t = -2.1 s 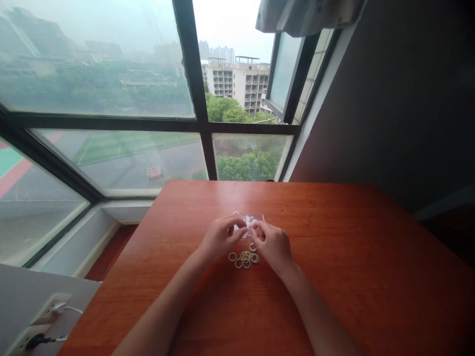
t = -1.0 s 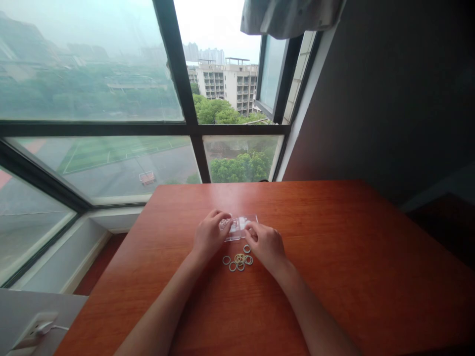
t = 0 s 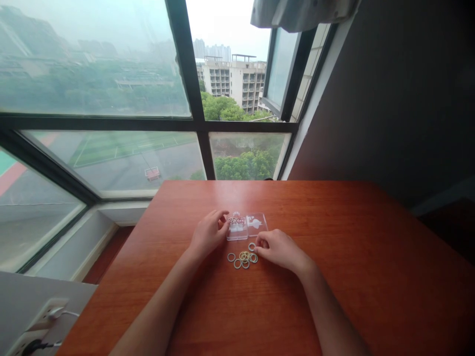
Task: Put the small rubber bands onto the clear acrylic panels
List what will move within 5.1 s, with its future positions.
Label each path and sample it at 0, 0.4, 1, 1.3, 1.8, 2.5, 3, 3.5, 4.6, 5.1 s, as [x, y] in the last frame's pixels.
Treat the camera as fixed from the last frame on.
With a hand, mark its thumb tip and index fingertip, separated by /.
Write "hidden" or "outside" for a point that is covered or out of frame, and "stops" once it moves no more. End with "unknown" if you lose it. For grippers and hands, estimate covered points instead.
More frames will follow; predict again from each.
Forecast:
pale green rubber band: [252, 246] [252, 246] [252, 246] [252, 246] [252, 246] [250, 242] [247, 240] [241, 236] hidden hidden
pale green rubber band: [254, 258] [247, 253] [246, 254] [246, 254] [246, 254] [246, 254] [246, 254] [246, 254] [246, 254] [245, 240]
left hand: [228, 222]/[230, 215] [228, 222]/[230, 216] [227, 223]/[231, 220] [237, 230]/[243, 227] [240, 234]/[243, 238] [228, 227]/[231, 229] [235, 229]/[237, 233] [241, 236]/[243, 239] [228, 229]/[230, 232] [238, 233]/[238, 236]
right hand: [257, 249]/[261, 252] [250, 252]/[252, 254] [253, 247]/[249, 249] [251, 240]/[248, 241] [250, 235]/[248, 236] [254, 247]/[250, 249] [251, 243]/[248, 245] [248, 240]/[244, 241] [251, 252]/[249, 254] [250, 240]/[248, 241]

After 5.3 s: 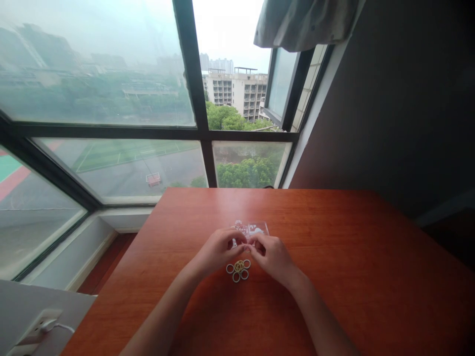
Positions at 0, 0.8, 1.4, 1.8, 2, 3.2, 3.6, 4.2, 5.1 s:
pale green rubber band: [244, 275] [244, 275] [244, 275] [244, 275] [244, 275] [246, 246] [243, 244] hidden hidden
pale green rubber band: [246, 263] [246, 263] [247, 260] [247, 247] [247, 247] hidden hidden hidden hidden
left hand: [245, 246]/[245, 249] [230, 237]/[231, 239] [233, 237]/[235, 240] [243, 246]/[245, 249] [242, 247]/[244, 251] [244, 247]/[244, 251] [238, 244]/[240, 247] [230, 236]/[231, 240] [233, 238]/[234, 242]
right hand: [250, 247]/[249, 248] [250, 259]/[246, 258] [251, 257]/[250, 258] [251, 247]/[249, 248] [252, 247]/[249, 248] [249, 248]/[249, 250] [248, 249]/[245, 250] [235, 273]/[234, 276] [246, 265]/[245, 269]

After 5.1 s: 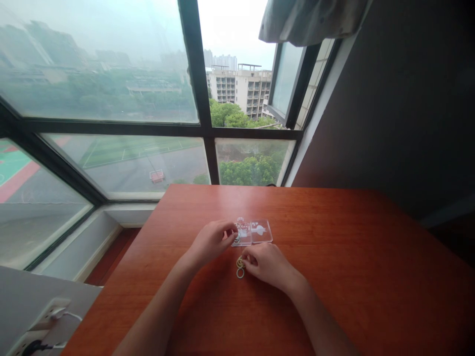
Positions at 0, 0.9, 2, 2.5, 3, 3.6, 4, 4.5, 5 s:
pale green rubber band: [240, 273] [240, 273] [240, 273] [239, 276] [246, 250] [245, 239] hidden hidden hidden
yellow rubber band: hidden hidden hidden hidden hidden [242, 262] [242, 262] [244, 260] [251, 246]
right hand: [247, 261]/[246, 265] [252, 259]/[250, 262] [248, 259]/[244, 260] [245, 272]/[240, 276] [250, 250]/[247, 251] [252, 242]/[249, 243] [249, 252]/[246, 253] [248, 259]/[248, 262] [254, 247]/[252, 250]

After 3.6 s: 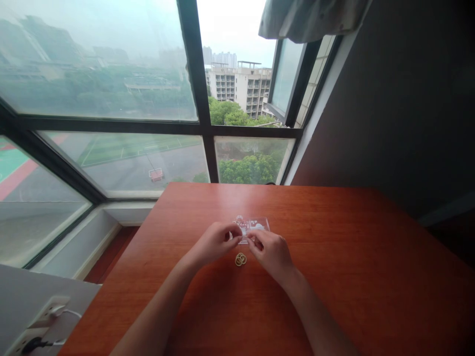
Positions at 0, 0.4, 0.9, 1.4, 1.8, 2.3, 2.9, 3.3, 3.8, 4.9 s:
yellow rubber band: [240, 259] [240, 259] [243, 258] [250, 243] [248, 236] hidden hidden hidden hidden hidden
yellow rubber band: hidden hidden hidden [244, 257] [244, 257] [245, 256] [251, 238] [248, 238] hidden hidden
yellow rubber band: hidden hidden hidden hidden hidden hidden [242, 259] [242, 259] [242, 254] [245, 235]
left hand: [239, 237]/[240, 242] [229, 233]/[232, 234] [231, 233]/[234, 234] [237, 235]/[239, 238] [241, 238]/[243, 241] [236, 233]/[240, 233] [235, 239]/[237, 243] [237, 259]/[240, 262] [239, 257]/[241, 262] [239, 236]/[240, 238]
right hand: [251, 240]/[248, 241] [248, 250]/[245, 251] [247, 257]/[247, 260] [252, 245]/[251, 248] [252, 238]/[250, 238] [250, 255]/[251, 259] [253, 240]/[252, 241] [254, 234]/[253, 232] [257, 233]/[254, 229] [256, 235]/[253, 233]

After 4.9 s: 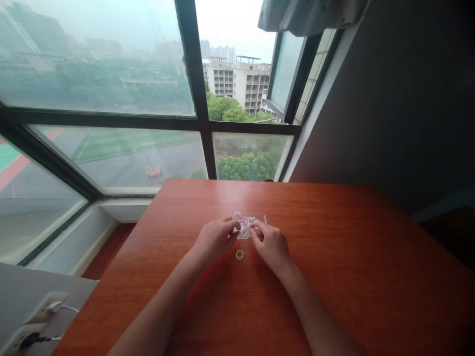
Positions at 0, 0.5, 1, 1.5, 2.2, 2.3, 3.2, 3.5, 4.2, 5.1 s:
yellow rubber band: [240, 254] [240, 253] [243, 237] [246, 233] hidden hidden hidden hidden hidden hidden
yellow rubber band: [240, 255] [240, 255] [240, 255] [240, 255] [244, 242] [244, 233] hidden hidden hidden hidden
left hand: [236, 232]/[237, 235] [230, 229]/[231, 231] [232, 228]/[232, 232] [235, 246]/[233, 251] [238, 245]/[240, 250] [239, 235]/[239, 240] [236, 237]/[231, 214] [236, 240]/[234, 217] [243, 241]/[239, 218] [245, 245]/[240, 217]
right hand: [253, 231]/[250, 230] [244, 251]/[242, 251] [246, 244]/[244, 244] [250, 230]/[248, 230] [255, 228]/[252, 228] [255, 228]/[253, 228] [266, 226]/[267, 226] [260, 225]/[261, 216] [250, 236]/[243, 229] [248, 241]/[245, 224]

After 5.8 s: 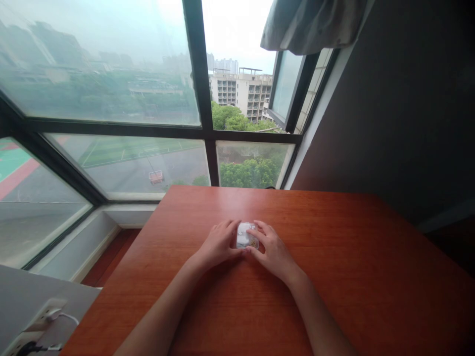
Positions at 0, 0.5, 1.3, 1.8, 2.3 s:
clear plastic hinged box: [247, 235] [247, 235] [247, 236] [248, 229] [261, 223]
left hand: [246, 252]/[244, 225] [247, 252]/[244, 225] [244, 252]/[245, 225] [247, 244]/[242, 220] [244, 239]/[244, 225]
right hand: [250, 248]/[247, 231] [251, 248]/[247, 232] [250, 249]/[246, 233] [257, 241]/[253, 229] [263, 234]/[268, 222]

